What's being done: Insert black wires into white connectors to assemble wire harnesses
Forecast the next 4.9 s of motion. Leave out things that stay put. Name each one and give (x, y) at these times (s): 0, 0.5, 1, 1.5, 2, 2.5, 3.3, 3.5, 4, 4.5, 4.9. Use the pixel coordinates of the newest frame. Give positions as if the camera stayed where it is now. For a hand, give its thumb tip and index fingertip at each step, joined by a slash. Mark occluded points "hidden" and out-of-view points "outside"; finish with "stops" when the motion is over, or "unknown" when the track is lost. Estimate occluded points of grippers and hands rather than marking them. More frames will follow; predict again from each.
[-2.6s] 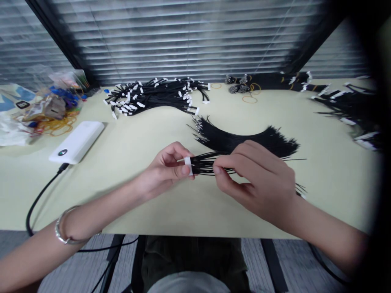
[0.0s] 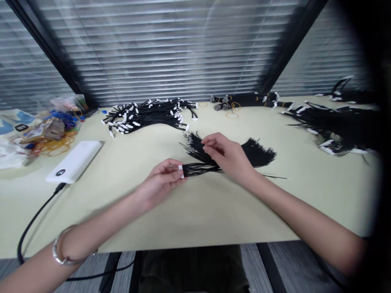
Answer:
white connector with black wires: (193, 170) (188, 168) (188, 170) (188, 170) (188, 173) (190, 178) (189, 179) (196, 179) (196, 177) (195, 176) (193, 174)
single black wire: (231, 155) (230, 165) (229, 168) (229, 169) (227, 170) (227, 172) (226, 174) hidden hidden hidden hidden
left hand: (183, 172)/(182, 165) (179, 172)/(179, 164) (179, 173)/(179, 167) (180, 174)/(179, 167) (182, 177)/(180, 170) (185, 180)/(183, 173) (187, 181)/(185, 175) (189, 179)/(187, 176) (188, 177)/(187, 174) (187, 177)/(186, 172) (185, 175)/(184, 171)
right hand: (207, 149)/(203, 146) (207, 170)/(202, 174) (207, 173)/(206, 177) (207, 173)/(205, 176) (204, 175)/(200, 178) (201, 175)/(199, 178) (198, 177)/(195, 181) (202, 158)/(204, 167) (209, 156)/(208, 158) (208, 150)/(207, 149) (203, 153)/(200, 153)

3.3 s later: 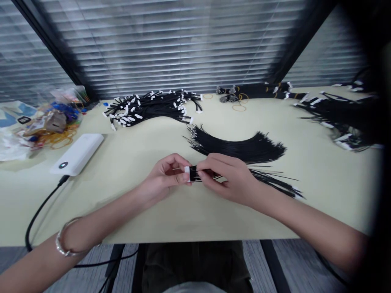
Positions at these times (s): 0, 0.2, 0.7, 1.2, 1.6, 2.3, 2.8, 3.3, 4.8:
single black wire: hidden hidden hidden (236, 150) (236, 150) (237, 171) (236, 174) stops
left hand: (191, 176)/(189, 169) (193, 174)/(192, 170) (192, 172)/(191, 168) (191, 172)/(190, 167) (189, 169)/(188, 165) (185, 171)/(185, 164) (188, 174)/(186, 166) (188, 176)/(187, 167) (188, 178)/(188, 169)
right hand: (203, 172)/(200, 176) (207, 152)/(209, 162) (214, 150)/(213, 152) (214, 143)/(212, 143) (209, 146)/(206, 146) (213, 170)/(216, 181) (211, 176)/(215, 183) (211, 176)/(214, 183) (208, 179)/(203, 180)

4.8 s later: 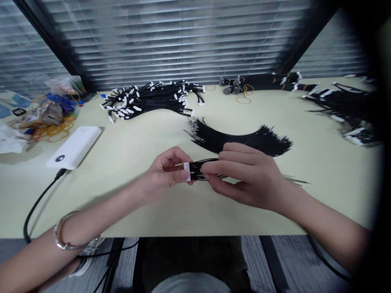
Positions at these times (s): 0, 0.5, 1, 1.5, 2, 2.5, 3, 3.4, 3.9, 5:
left hand: (188, 173)/(188, 163) (187, 173)/(186, 163) (187, 173)/(187, 163) (188, 172)/(188, 162) (186, 171)/(186, 162) (185, 170)/(186, 161) (186, 173)/(186, 163) (186, 174)/(185, 163) (182, 179)/(184, 165) (185, 171)/(184, 161)
right hand: (210, 174)/(204, 175) (209, 174)/(205, 175) (208, 174)/(205, 174) (211, 171)/(208, 174) (211, 171)/(205, 172) (211, 166)/(207, 168) (213, 166)/(209, 170) (209, 169)/(206, 173) (205, 173)/(203, 173) (215, 169)/(213, 177)

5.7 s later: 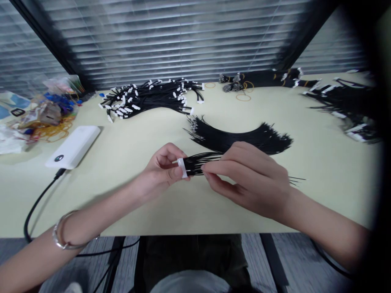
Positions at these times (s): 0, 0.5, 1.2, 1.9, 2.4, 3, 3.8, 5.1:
left hand: (182, 170)/(182, 159) (182, 170)/(182, 160) (183, 174)/(183, 161) (185, 172)/(184, 162) (186, 173)/(185, 163) (187, 174)/(185, 163) (189, 163)/(188, 158) (187, 160)/(186, 154)
right hand: (210, 171)/(210, 176) (210, 170)/(210, 177) (210, 175)/(209, 176) (208, 172)/(211, 179) (210, 175)/(212, 182) (210, 175)/(210, 181) (212, 138)/(208, 141) (218, 139)/(211, 136)

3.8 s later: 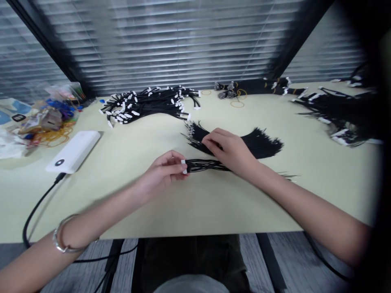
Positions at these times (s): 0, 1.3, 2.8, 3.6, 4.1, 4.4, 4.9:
white connector with black wires: (195, 165) (194, 162) (187, 161) (189, 167) (189, 169) (197, 169) (198, 169)
single black wire: hidden (232, 147) (233, 166) (232, 168) (232, 169) hidden hidden
left hand: (187, 166)/(186, 161) (184, 164)/(184, 158) (177, 165)/(176, 158) (180, 171)/(179, 163) (183, 172)/(182, 164) (189, 171)/(188, 166) (190, 171)/(188, 166)
right hand: (208, 143)/(204, 146) (213, 143)/(206, 141) (208, 167)/(206, 170) (202, 168)/(201, 174) (199, 172)/(197, 176) (203, 153)/(202, 157) (210, 146)/(209, 150)

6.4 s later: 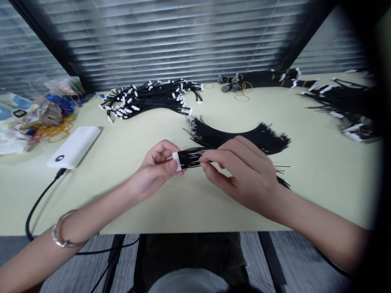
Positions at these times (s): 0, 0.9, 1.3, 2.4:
white connector with black wires: (188, 158) (188, 159) (188, 160) (180, 156)
left hand: (177, 162)/(177, 154) (177, 163)/(177, 154) (178, 165)/(177, 156) (170, 151)/(164, 138)
right hand: (207, 163)/(205, 164) (205, 164)/(205, 165) (203, 167)/(201, 168) (193, 166)/(189, 153)

